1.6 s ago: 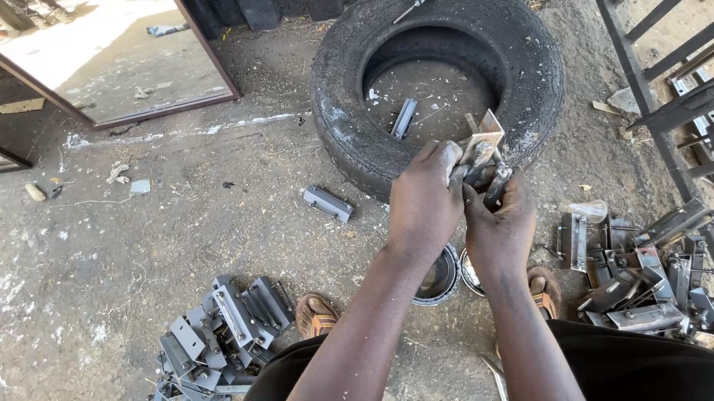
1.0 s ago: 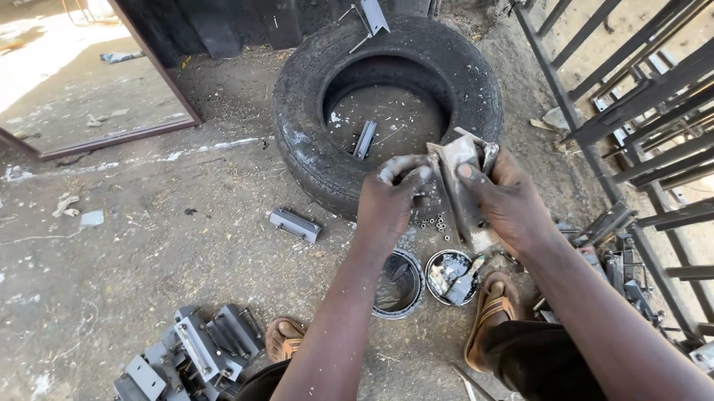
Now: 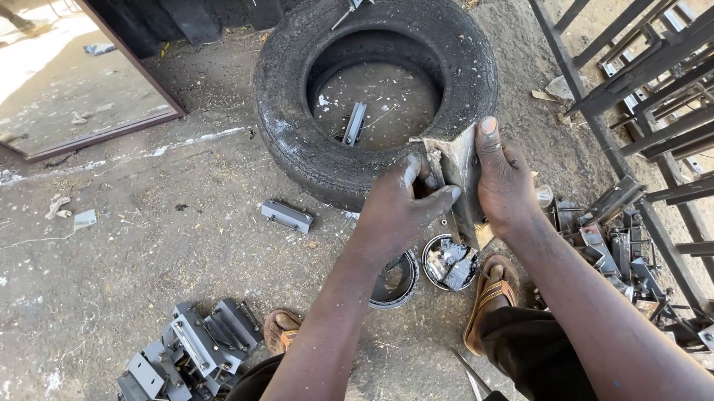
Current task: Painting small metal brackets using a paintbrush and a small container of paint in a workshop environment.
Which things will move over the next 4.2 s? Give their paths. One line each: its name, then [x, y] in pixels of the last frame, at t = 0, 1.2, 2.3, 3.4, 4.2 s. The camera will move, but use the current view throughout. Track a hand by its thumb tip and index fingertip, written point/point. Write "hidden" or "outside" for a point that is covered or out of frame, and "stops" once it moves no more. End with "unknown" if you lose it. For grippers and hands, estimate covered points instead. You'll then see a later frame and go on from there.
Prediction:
unpainted steel angle bracket: [455, 178] [493, 164] [573, 172] [519, 163] [388, 163]
metal clamp bar with two long bolts: hidden [464, 150] hidden [501, 138] [519, 133]
left hand: [457, 195]/[435, 194] [495, 186]/[482, 191] [516, 248]/[476, 185] [482, 238]/[460, 190] [406, 193]/[375, 180]
right hand: [483, 119]/[457, 161] [498, 133]/[474, 149] [567, 97]/[567, 141] [560, 80]/[527, 127] [537, 98]/[528, 111]

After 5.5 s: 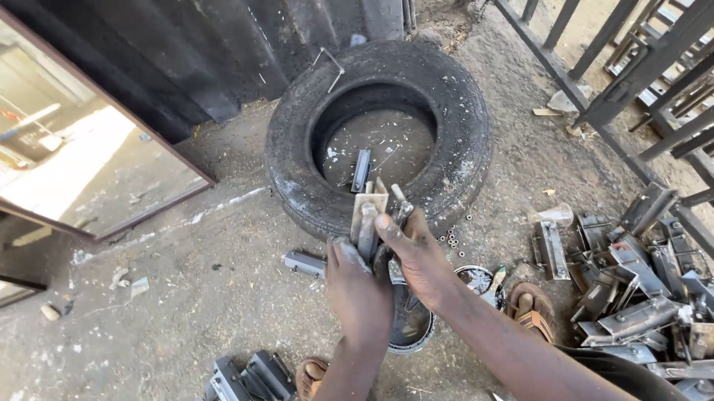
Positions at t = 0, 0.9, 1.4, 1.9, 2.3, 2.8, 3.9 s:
unpainted steel angle bracket: [367, 221] [395, 205] [395, 197] [383, 199] [388, 196] [389, 198] [391, 204]
metal clamp bar with two long bolts: [399, 217] [403, 209] [412, 211] [398, 200] [406, 200] [417, 201] [419, 210]
left hand: [377, 260]/[358, 249] [391, 233]/[392, 234] [393, 247]/[392, 225] [391, 236]/[387, 221] [396, 240]/[388, 220] [395, 234]/[391, 222] [399, 239]/[361, 197]
right hand: [379, 225]/[388, 209] [380, 213]/[394, 216] [392, 219]/[402, 178] [388, 210]/[387, 178] [396, 209]/[399, 174] [407, 216]/[415, 201] [421, 208]/[418, 192]

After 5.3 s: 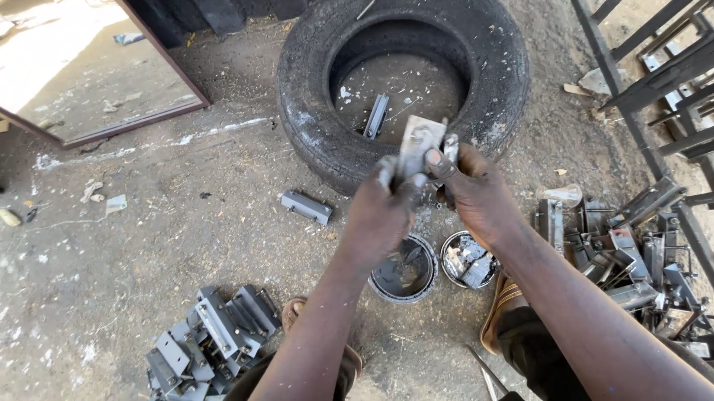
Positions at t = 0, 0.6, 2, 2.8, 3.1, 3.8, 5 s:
unpainted steel angle bracket: [417, 154] [324, 182] [418, 210] [418, 211] [436, 205] [395, 205] [376, 230]
metal clamp bar with two long bolts: [450, 156] [373, 351] [387, 347] stops
left hand: [424, 185]/[418, 178] [299, 163]/[320, 160] [411, 222]/[392, 225] [407, 230]/[392, 226] [419, 218]/[402, 203] [390, 235]/[390, 225] [382, 232]/[374, 217]
right hand: [431, 156]/[431, 160] [379, 354]/[384, 353] [436, 170]/[416, 179] [448, 177]/[435, 210] [461, 177]/[441, 194] [415, 187]/[398, 177] [562, 237]/[562, 244]

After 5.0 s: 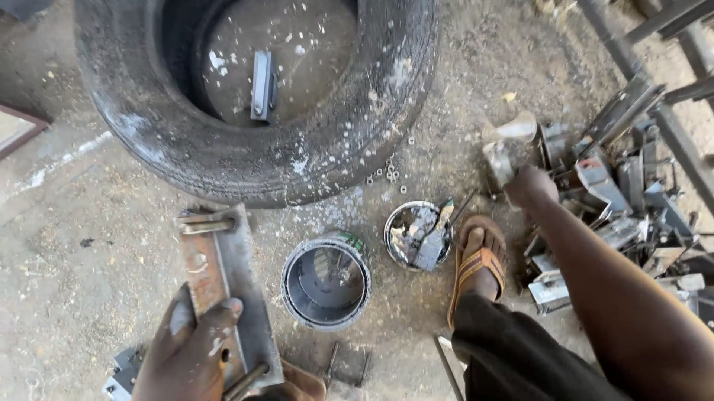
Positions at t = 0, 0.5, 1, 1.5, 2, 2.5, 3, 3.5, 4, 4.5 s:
unpainted steel angle bracket: [231, 299] [277, 298] [216, 305] [269, 232] [301, 233] [279, 298] [281, 305] [261, 306] [235, 264] [190, 254]
bolted steel bracket assembly: [504, 165] [535, 158] hidden [647, 254] [399, 169] [426, 180] [493, 190] [544, 176] [411, 206] [392, 232]
left hand: [234, 304]/[230, 273] [245, 282]/[285, 293] [160, 308]/[226, 315] [249, 258]/[263, 251] [271, 258]/[286, 238] [239, 327]/[268, 320] [235, 326]/[281, 325] [187, 305]/[261, 257] [194, 269]/[231, 260] [140, 267]/[207, 253]
right hand: [518, 188]/[520, 196] [553, 226]/[552, 175] unknown

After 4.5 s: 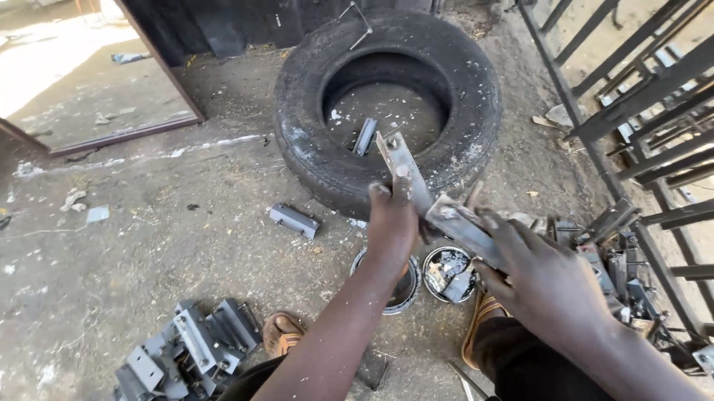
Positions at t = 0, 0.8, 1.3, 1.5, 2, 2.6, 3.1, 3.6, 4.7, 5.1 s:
unpainted steel angle bracket: [406, 180] [432, 190] [459, 204] [454, 210] [345, 149] [317, 166] [312, 158] [316, 169] [332, 165] [323, 173]
metal clamp bar with two long bolts: [373, 370] [373, 370] [373, 370] [373, 370] [373, 370] [373, 370] [360, 361] stops
bolted steel bracket assembly: [466, 231] [531, 212] [527, 241] stops
paintbrush with green-tipped handle: [460, 283] [460, 283] [460, 283] [460, 283] [460, 283] [460, 283] [460, 283] [460, 283] [401, 242] [397, 251]
loose steel bolt: hidden hidden hidden hidden hidden [394, 340] [399, 382] stops
left hand: [395, 175]/[401, 188] [423, 177]/[422, 195] [447, 187]/[446, 211] [450, 191]/[444, 206] [331, 138]/[351, 130] [300, 145]/[308, 140] [316, 137]/[334, 163] [295, 151]/[311, 153] [336, 170]/[338, 157] [322, 171]/[332, 186]
right hand: [480, 267]/[491, 226] [539, 239]/[555, 204] [517, 197]/[516, 188] [497, 171]/[475, 163] [441, 252]/[436, 259] [394, 347]/[398, 347] [355, 352]/[358, 360] [488, 261]/[489, 270] [401, 236]/[413, 248] [401, 247]/[407, 245]

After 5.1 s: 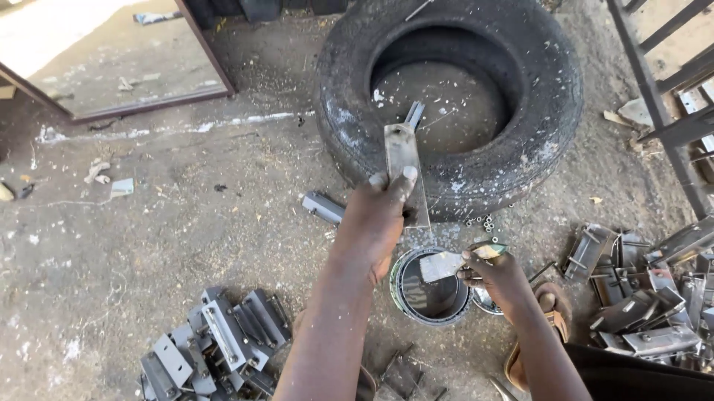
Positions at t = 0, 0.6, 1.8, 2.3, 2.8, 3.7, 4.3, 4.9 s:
unpainted steel angle bracket: [406, 175] [463, 222] [401, 143] [389, 137] [391, 141] [431, 138] [472, 153] [478, 160]
paintbrush with green-tipped handle: [460, 261] [517, 230] [456, 274] [443, 270] [445, 274] [461, 281] [659, 130] [610, 119]
left hand: [407, 173]/[415, 191] [447, 227]/[445, 233] [377, 162]/[391, 170] [378, 152]/[392, 149] [372, 152]/[393, 153] [400, 168]/[403, 164] [438, 171]/[449, 175] [449, 168]/[461, 183]
right hand: [463, 255]/[465, 253] [509, 204]/[491, 186] [454, 280]/[462, 277] [433, 267]/[433, 295] [449, 273]/[451, 291] [452, 278]/[456, 284] [652, 135]/[636, 111] [588, 123]/[571, 113]

